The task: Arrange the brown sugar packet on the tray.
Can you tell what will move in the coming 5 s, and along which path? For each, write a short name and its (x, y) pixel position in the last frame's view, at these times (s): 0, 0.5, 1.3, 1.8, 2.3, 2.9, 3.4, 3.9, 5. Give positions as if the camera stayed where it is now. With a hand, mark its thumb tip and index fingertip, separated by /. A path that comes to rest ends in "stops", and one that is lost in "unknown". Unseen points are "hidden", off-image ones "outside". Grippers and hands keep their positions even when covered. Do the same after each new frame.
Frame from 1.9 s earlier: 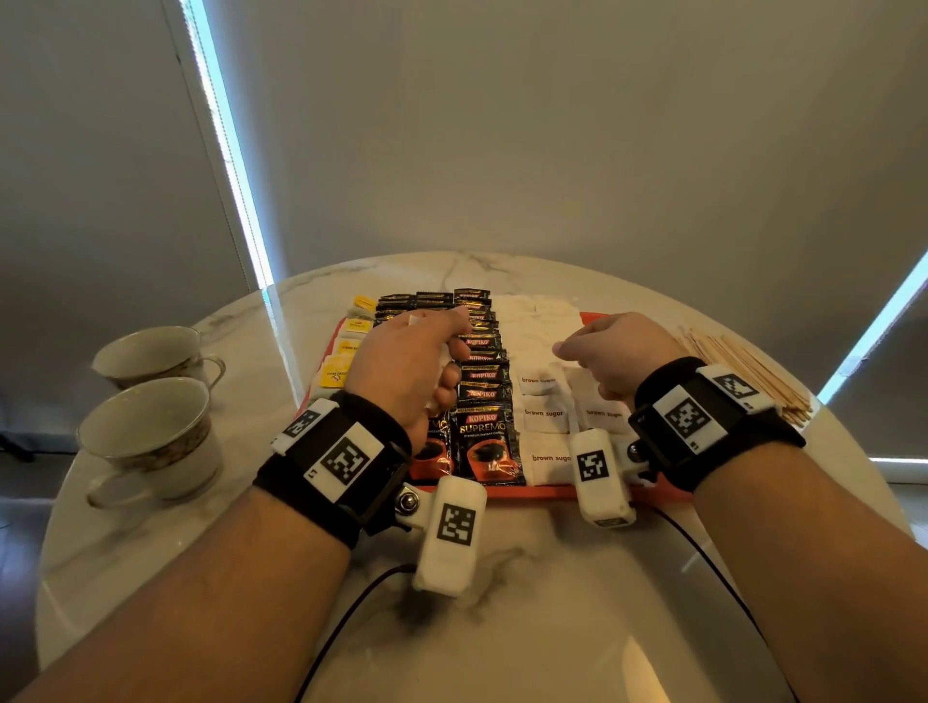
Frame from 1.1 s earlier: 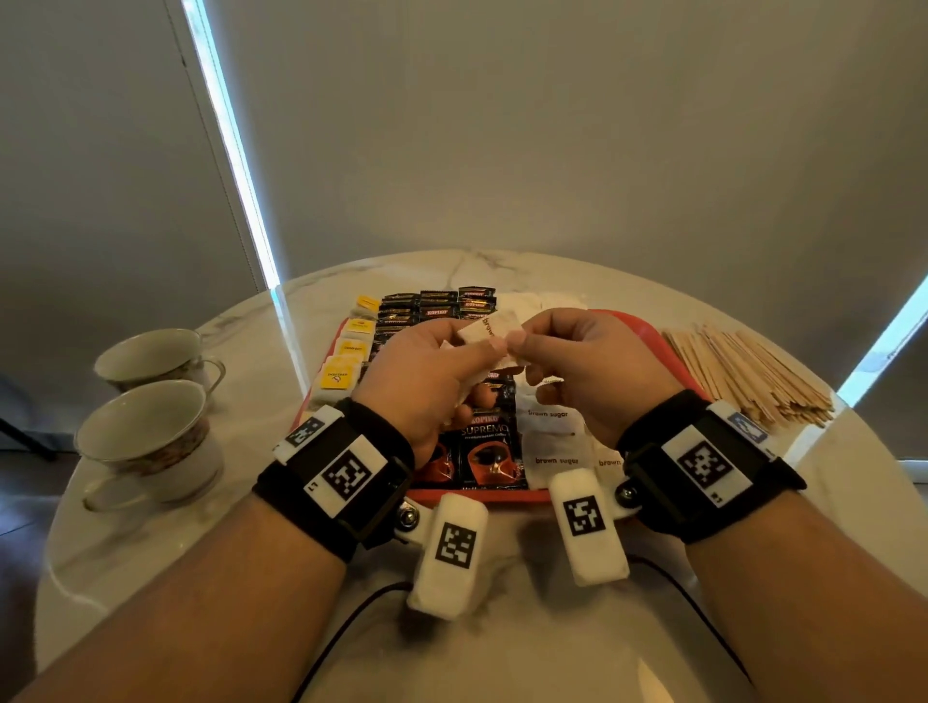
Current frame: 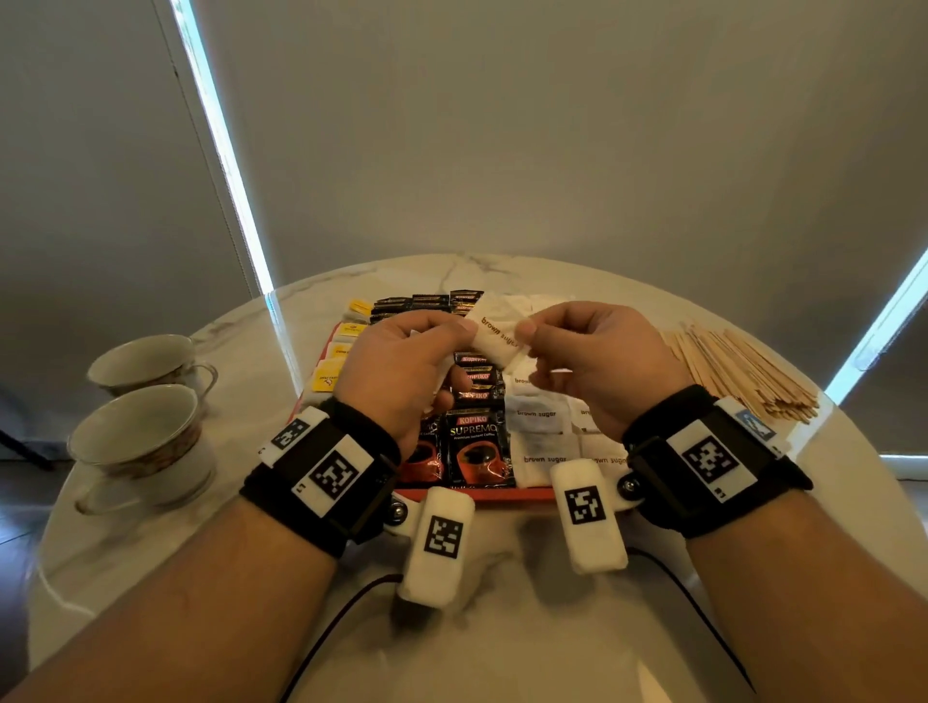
white brown sugar packet: (497, 329) (563, 321) (589, 381) stops
white brown sugar packet: hidden (449, 389) (439, 385) (451, 391) (452, 396) (469, 379) (499, 329) (509, 325) (611, 433)
left hand: (469, 323)/(473, 327) (478, 329)/(480, 330) (465, 334)/(465, 327) (449, 391)/(456, 346) (453, 392)/(448, 333) (473, 397)/(484, 314) (488, 351)/(478, 316) (483, 341)/(498, 315) (570, 439)/(579, 401)
right hand: (518, 329)/(519, 336) (566, 332)/(573, 331) (610, 390)/(614, 391) (607, 343)/(604, 353) (628, 311)/(615, 329) (576, 309)/(568, 318) (520, 328)/(521, 329) (520, 348)/(544, 343) (640, 423)/(636, 425)

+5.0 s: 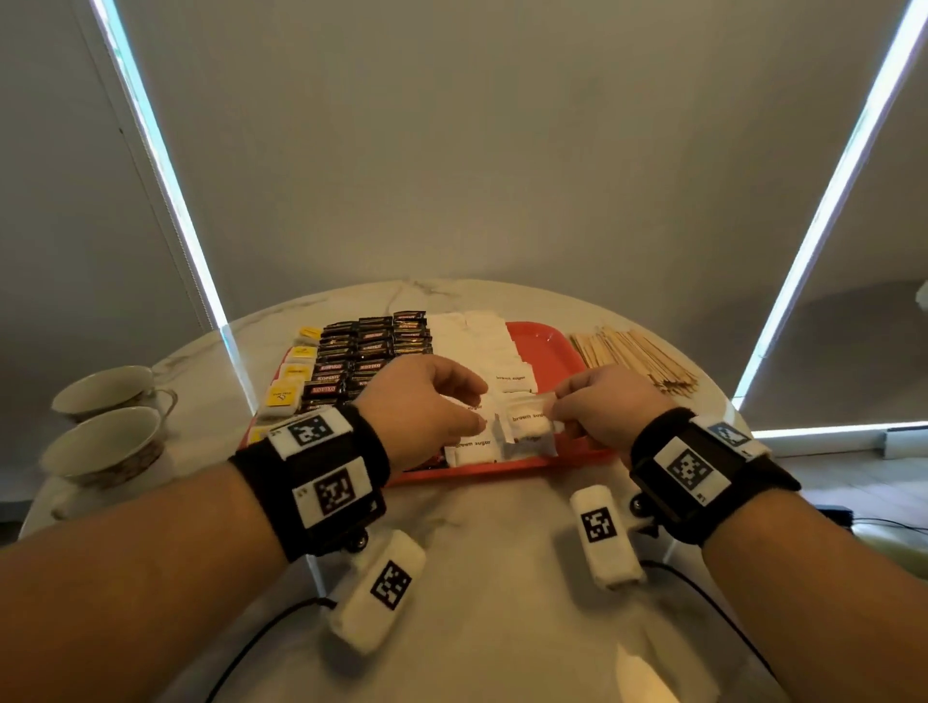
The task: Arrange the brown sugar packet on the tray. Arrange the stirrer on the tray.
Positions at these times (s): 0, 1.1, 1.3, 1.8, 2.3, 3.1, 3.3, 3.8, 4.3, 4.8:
white brown sugar packet: (525, 417) (488, 359) stops
pile of wooden stirrers: (634, 359) (634, 359) (634, 359) (634, 359) (634, 359) (596, 363) (593, 361) (598, 421) (412, 538) (421, 537)
left hand: (483, 421)/(488, 389) (475, 464)/(530, 439) (473, 461)/(519, 430) (469, 476)/(483, 418) (472, 464)/(491, 416) (420, 413)/(415, 411) (410, 403)/(403, 399) (396, 391)/(386, 383) (399, 426)/(418, 417) (375, 394)/(378, 410)
right hand: (545, 406)/(542, 408) (536, 357)/(532, 372) (558, 342)/(546, 368) (540, 313)/(528, 345) (531, 308)/(527, 337) (568, 353)/(602, 348) (577, 350)/(601, 344) (588, 436)/(585, 380) (417, 608)/(374, 511) (379, 544)/(408, 520)

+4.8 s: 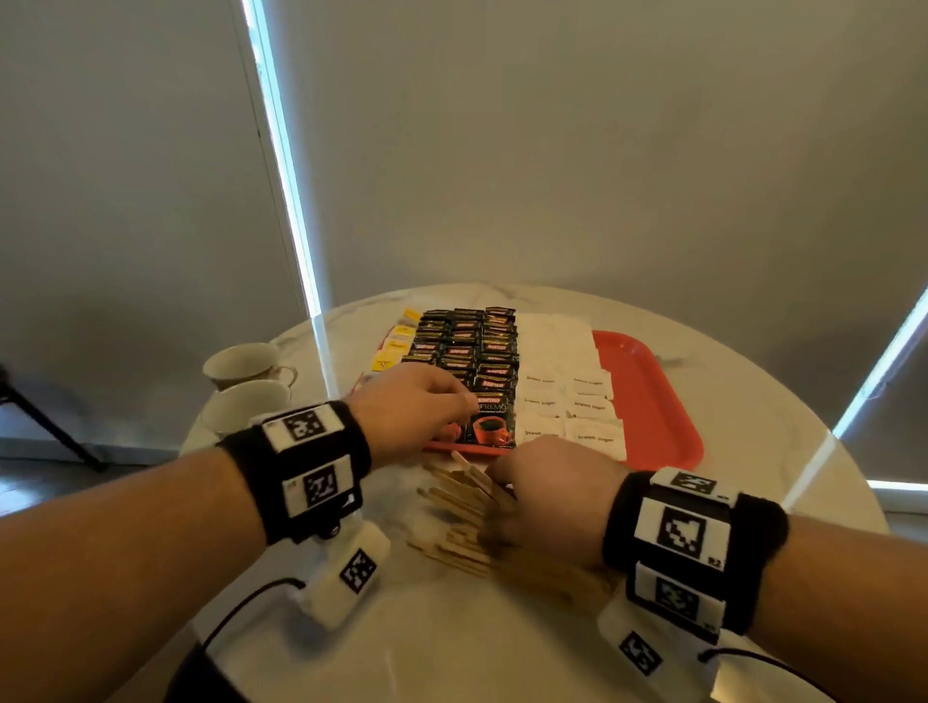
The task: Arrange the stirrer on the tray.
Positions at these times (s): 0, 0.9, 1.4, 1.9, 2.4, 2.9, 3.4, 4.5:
pile of wooden stirrers: (493, 533) (521, 557) stops
bundle of wooden stirrers: hidden (529, 354) (575, 281) (578, 258) (523, 268) (538, 256) (550, 236) (429, 260)
single wooden stirrer: hidden hidden (515, 332) (500, 264) (478, 216) hidden hidden hidden
left hand: (481, 393)/(482, 409) (488, 296)/(489, 247) (459, 210)/(484, 230) (489, 222)/(502, 246) (486, 195)/(476, 180) (496, 185)/(507, 174) (461, 264)/(533, 292) (421, 198)/(445, 243)
right hand: (478, 534)/(502, 515) (505, 296)/(482, 326) (558, 219)/(553, 256) (556, 202)/(551, 233) (480, 252)/(490, 270) (493, 233)/(496, 264) (519, 207)/(527, 238) (496, 230)/(455, 278)

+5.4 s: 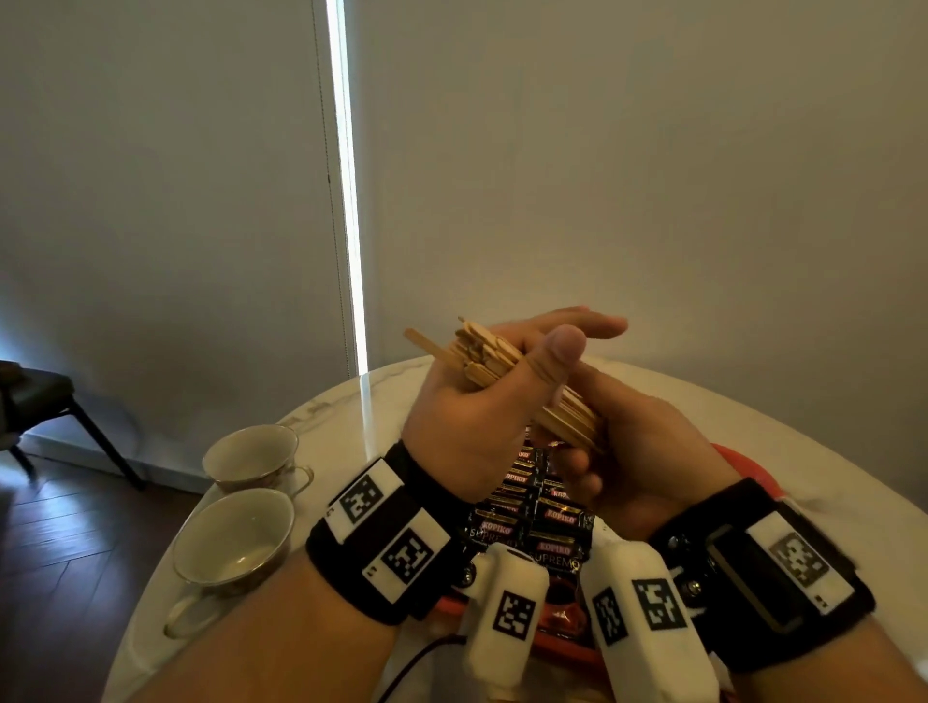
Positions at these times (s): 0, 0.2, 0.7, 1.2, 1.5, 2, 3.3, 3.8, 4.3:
bundle of wooden stirrers: (525, 383) (528, 381) (544, 384) (557, 386) (566, 393) (671, 484) (817, 652) (823, 652) (844, 664)
left hand: (568, 332)/(583, 382) (575, 354)/(564, 363) (555, 341)/(536, 288) (599, 363)/(573, 287) (626, 339)/(606, 349) (609, 281)/(637, 309) (758, 565)/(737, 556) (781, 643)/(754, 596) (801, 664)/(811, 643)
right hand: (563, 345)/(518, 397) (565, 370)/(551, 395) (568, 364)/(555, 390) (572, 363)/(571, 387) (568, 384)/(554, 405) (599, 428)/(657, 436) (737, 578)/(790, 596) (815, 638)/(820, 633) (803, 573)/(790, 575)

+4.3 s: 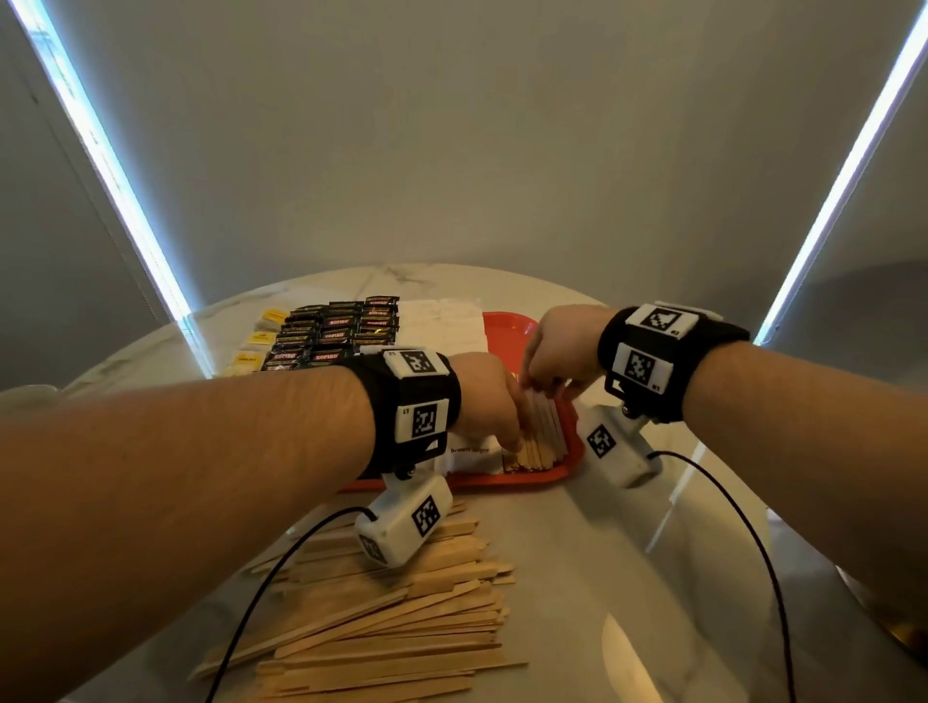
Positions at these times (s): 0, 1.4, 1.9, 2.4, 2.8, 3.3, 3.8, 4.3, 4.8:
pile of wooden stirrers: (384, 616) (384, 616) (384, 616) (309, 557) (379, 578) stops
bundle of wooden stirrers: (538, 426) (538, 421) (523, 422) (505, 424) stops
bundle of wooden stirrers: hidden hidden hidden hidden (294, 476) (334, 401) (347, 222) (330, 257) (269, 318)
left hand: (522, 438)/(535, 425) (526, 437)/(535, 418) (401, 465)/(409, 468) (211, 667)/(231, 557) (224, 459)/(228, 421) (277, 295)/(287, 252) (249, 210)/(346, 259) (264, 278)/(343, 285) (283, 267)/(318, 255)
right hand: (532, 381)/(530, 386) (536, 357)/(507, 364) (405, 517)/(403, 470) (288, 643)/(314, 555) (283, 500)/(289, 502) (255, 408)/(283, 390) (284, 169)/(314, 214) (242, 255)/(270, 258) (253, 382)/(244, 369)

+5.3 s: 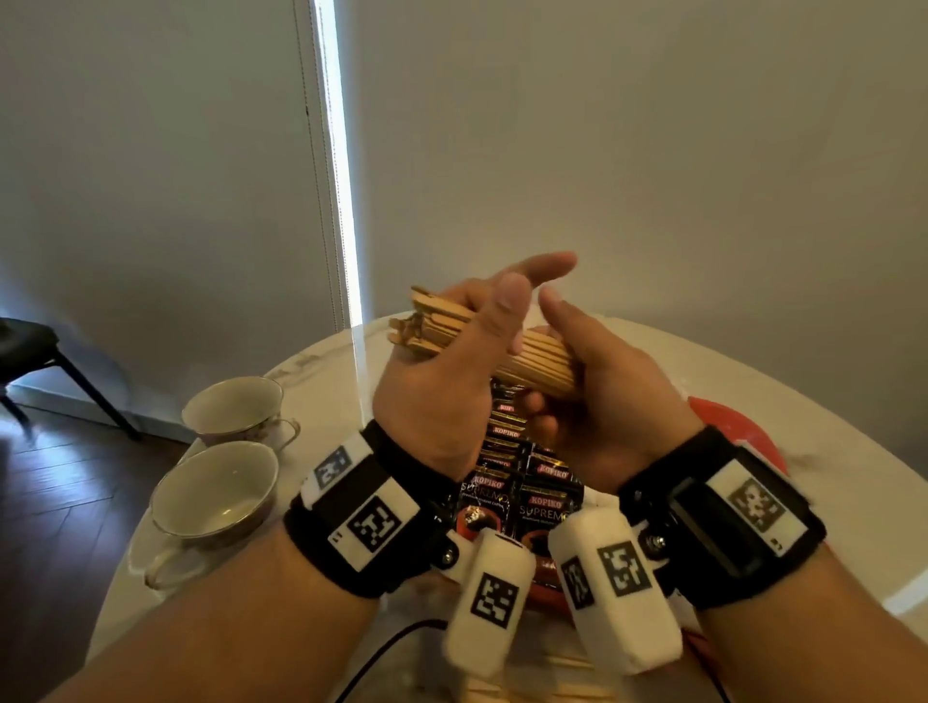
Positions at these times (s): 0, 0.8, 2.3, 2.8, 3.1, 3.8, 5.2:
bundle of wooden stirrers: (490, 345) (545, 343) (602, 326) (676, 400) (672, 343) (728, 396) (734, 462)
left hand: (509, 292)/(517, 350) (545, 302)/(543, 263) (687, 324)/(655, 357) (727, 416)/(720, 416) (759, 242)/(733, 249) (736, 318)/(757, 350) (718, 437)/(705, 429)
right hand: (549, 292)/(501, 346) (588, 300)/(616, 328) (661, 247)/(547, 285) (735, 356)/(681, 251) (772, 363)/(804, 398) (694, 399)/(733, 379) (721, 438)/(750, 453)

